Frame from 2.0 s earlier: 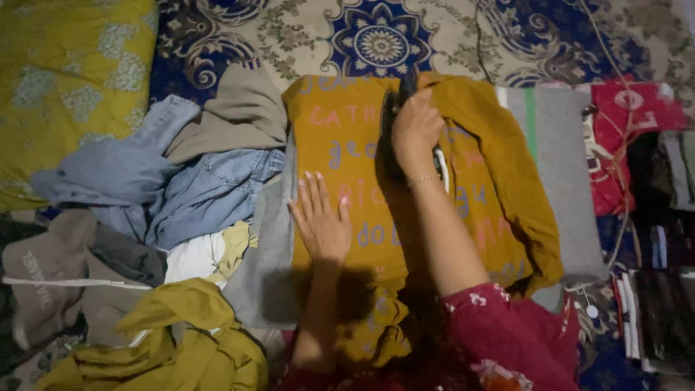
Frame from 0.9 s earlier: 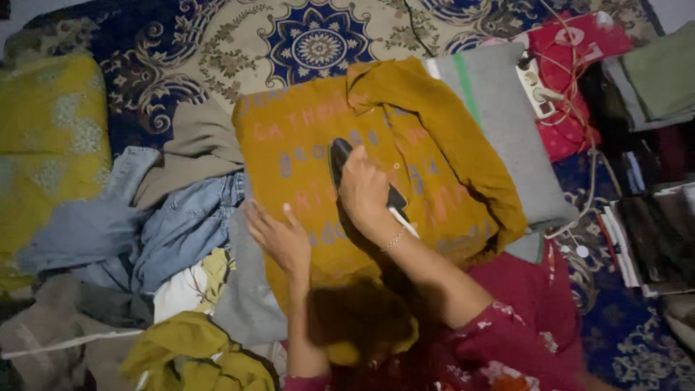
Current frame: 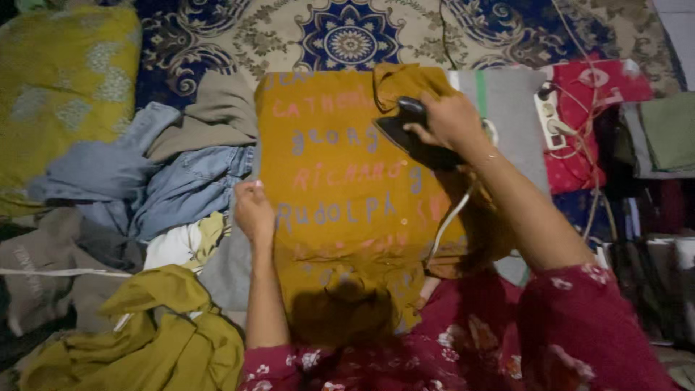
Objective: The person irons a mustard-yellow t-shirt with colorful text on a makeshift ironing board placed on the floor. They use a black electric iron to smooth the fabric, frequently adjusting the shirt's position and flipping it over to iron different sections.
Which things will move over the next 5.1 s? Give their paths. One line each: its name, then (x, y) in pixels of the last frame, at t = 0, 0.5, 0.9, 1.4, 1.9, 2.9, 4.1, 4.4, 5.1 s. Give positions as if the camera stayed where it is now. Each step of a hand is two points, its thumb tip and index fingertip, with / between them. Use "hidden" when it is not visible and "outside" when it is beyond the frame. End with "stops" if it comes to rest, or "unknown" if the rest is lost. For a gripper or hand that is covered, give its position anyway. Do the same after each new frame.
black electric iron: (426, 135) (424, 141) (430, 153) (417, 194) (434, 197) (488, 199) (461, 194) (435, 117) (448, 168)
mustard-yellow shirt with colorful text: (369, 190) (366, 191) (366, 192) (365, 194) (364, 193) (370, 194) (385, 183) stops
left hand: (258, 183)/(254, 185) (254, 184)/(251, 189) (255, 183)/(250, 186) (252, 184)/(250, 188) (249, 186)/(246, 192) (248, 185)/(247, 191) (412, 191)/(394, 162) stops
right hand: (407, 128)/(425, 103) (400, 142)/(418, 117) (408, 153)/(423, 126) (395, 200)/(420, 179) (417, 203)/(438, 177) (461, 185)/(498, 169) (440, 180)/(475, 176) (410, 103)/(438, 94) (427, 152)/(459, 148)

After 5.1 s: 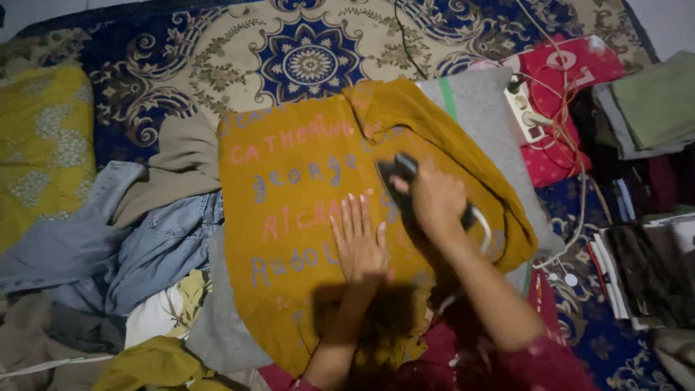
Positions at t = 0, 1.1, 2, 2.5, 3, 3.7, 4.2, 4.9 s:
black electric iron: (418, 199) (506, 145) (507, 135) (523, 209) (519, 119) (514, 143) (434, 204) (425, 264)
left hand: (382, 224)/(360, 196) (381, 227)/(360, 200) (380, 229)/(359, 201) (381, 226)/(360, 199) (382, 225)/(361, 197) (381, 226)/(358, 199) (378, 229)/(355, 201) (346, 238)/(340, 224)
right hand: (394, 185)/(426, 176) (478, 129)/(518, 120) (479, 122)/(519, 111) (501, 194)/(549, 192) (495, 107)/(534, 101) (485, 132)/(523, 128) (406, 191)/(439, 181) (404, 258)/(434, 235)

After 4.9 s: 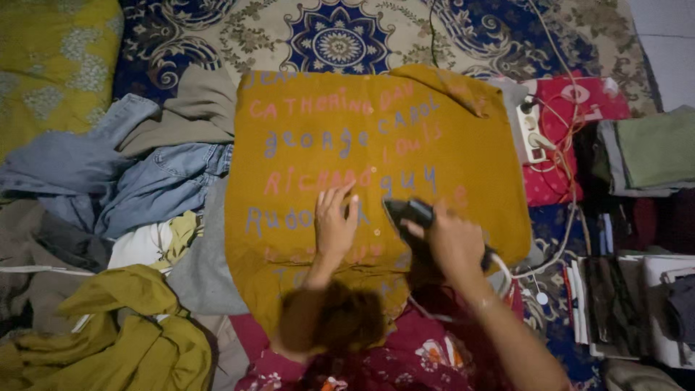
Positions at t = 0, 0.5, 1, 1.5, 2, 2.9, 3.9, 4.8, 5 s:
black electric iron: (426, 231) (427, 211) (525, 171) (526, 118) (511, 125) hidden (506, 129) stops
mustard-yellow shirt with colorful text: (369, 193) (369, 193) (369, 193) (371, 177) (339, 194) (318, 125) (330, 174) (334, 188) (342, 193)
left hand: (354, 198)/(351, 185) (326, 195)/(323, 184) (256, 177)/(223, 173) (198, 179)/(196, 196) (162, 193)/(161, 203) outside/(38, 3) (235, 230)/(227, 223) (304, 244)/(290, 239) (292, 247)/(286, 240)
right hand: (406, 225)/(438, 210) (403, 199)/(440, 189) (510, 151)/(551, 151) (515, 103)/(552, 101) (494, 99)/(529, 77) outside (455, 183)/(460, 187) (470, 207)/(454, 205) (477, 212)/(477, 212)

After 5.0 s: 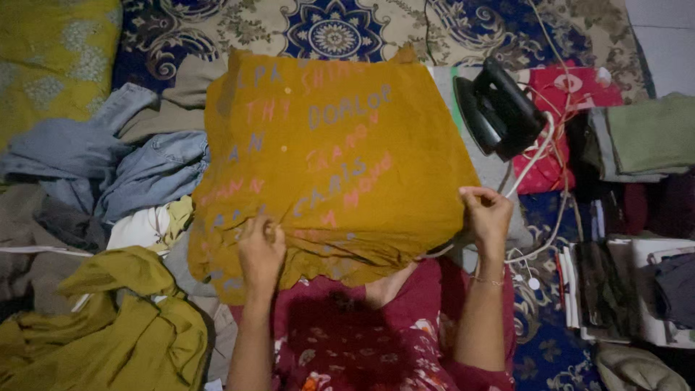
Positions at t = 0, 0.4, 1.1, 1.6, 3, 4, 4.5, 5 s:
black electric iron: (497, 111) (497, 111) (497, 111) (497, 111) (327, 130) (291, 115) (313, 145) (286, 109)
mustard-yellow shirt with colorful text: (328, 174) (328, 172) (323, 170) (323, 167) (308, 153) stops
left hand: (276, 226)/(270, 219) (282, 240)/(281, 222) (383, 240)/(377, 195) (433, 236)/(432, 194) (232, 201)/(203, 205) (278, 187)/(257, 161) (277, 184)/(250, 158) (272, 183)/(250, 156)
right hand: (464, 191)/(464, 192) (479, 200)/(486, 195) (470, 216)/(472, 215) (526, 199)/(546, 202) (286, 118)/(304, 96) (244, 105)/(262, 81) (266, 136)/(281, 107) (241, 98)/(261, 73)

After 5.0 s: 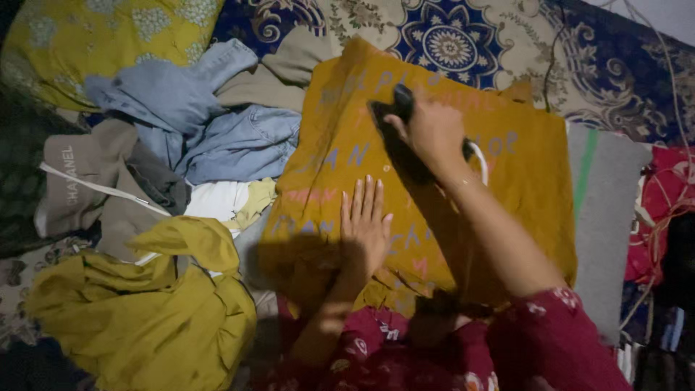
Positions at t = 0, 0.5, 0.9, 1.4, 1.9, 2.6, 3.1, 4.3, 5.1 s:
black electric iron: (413, 130) (457, 129) (457, 159) (444, 103) (440, 108) (447, 204) (452, 139) (419, 196) (447, 162)
left hand: (390, 213)/(378, 180) (392, 214)/(377, 181) (393, 215)/(378, 181) (392, 217)/(376, 182) (392, 217)/(375, 182) (392, 220)/(375, 185) (394, 220)/(378, 187) (371, 216)/(375, 189) (415, 169)/(405, 139)
right hand: (387, 116)/(419, 97) (433, 106)/(471, 90) (434, 137)/(470, 125) (419, 85)/(455, 62) (418, 86)/(457, 60) (426, 180)/(461, 170) (437, 115)/(469, 108) (409, 170)/(437, 167) (439, 136)/(469, 131)

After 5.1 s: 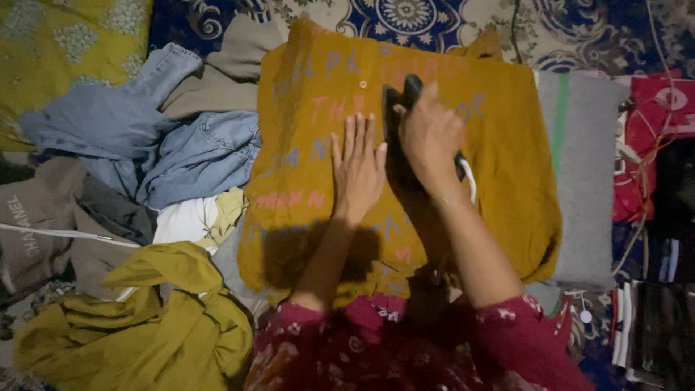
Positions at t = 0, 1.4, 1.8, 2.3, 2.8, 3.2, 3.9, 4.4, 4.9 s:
black electric iron: (415, 130) (549, 123) (565, 221) (573, 205) (567, 114) (581, 180) (558, 85) (587, 189) (566, 98)
left hand: (382, 144)/(366, 115) (384, 147)/(366, 114) (403, 149)/(390, 115) (452, 175)/(439, 135) (455, 173)/(442, 133) stops
right hand: (401, 105)/(430, 94) (532, 92)/(571, 86) (550, 195)/(590, 195) (553, 179)/(595, 177) (551, 82)/(593, 74) (562, 157)/(604, 154) (541, 54)/(581, 38) (570, 164)/(612, 163) (549, 68)/(589, 57)

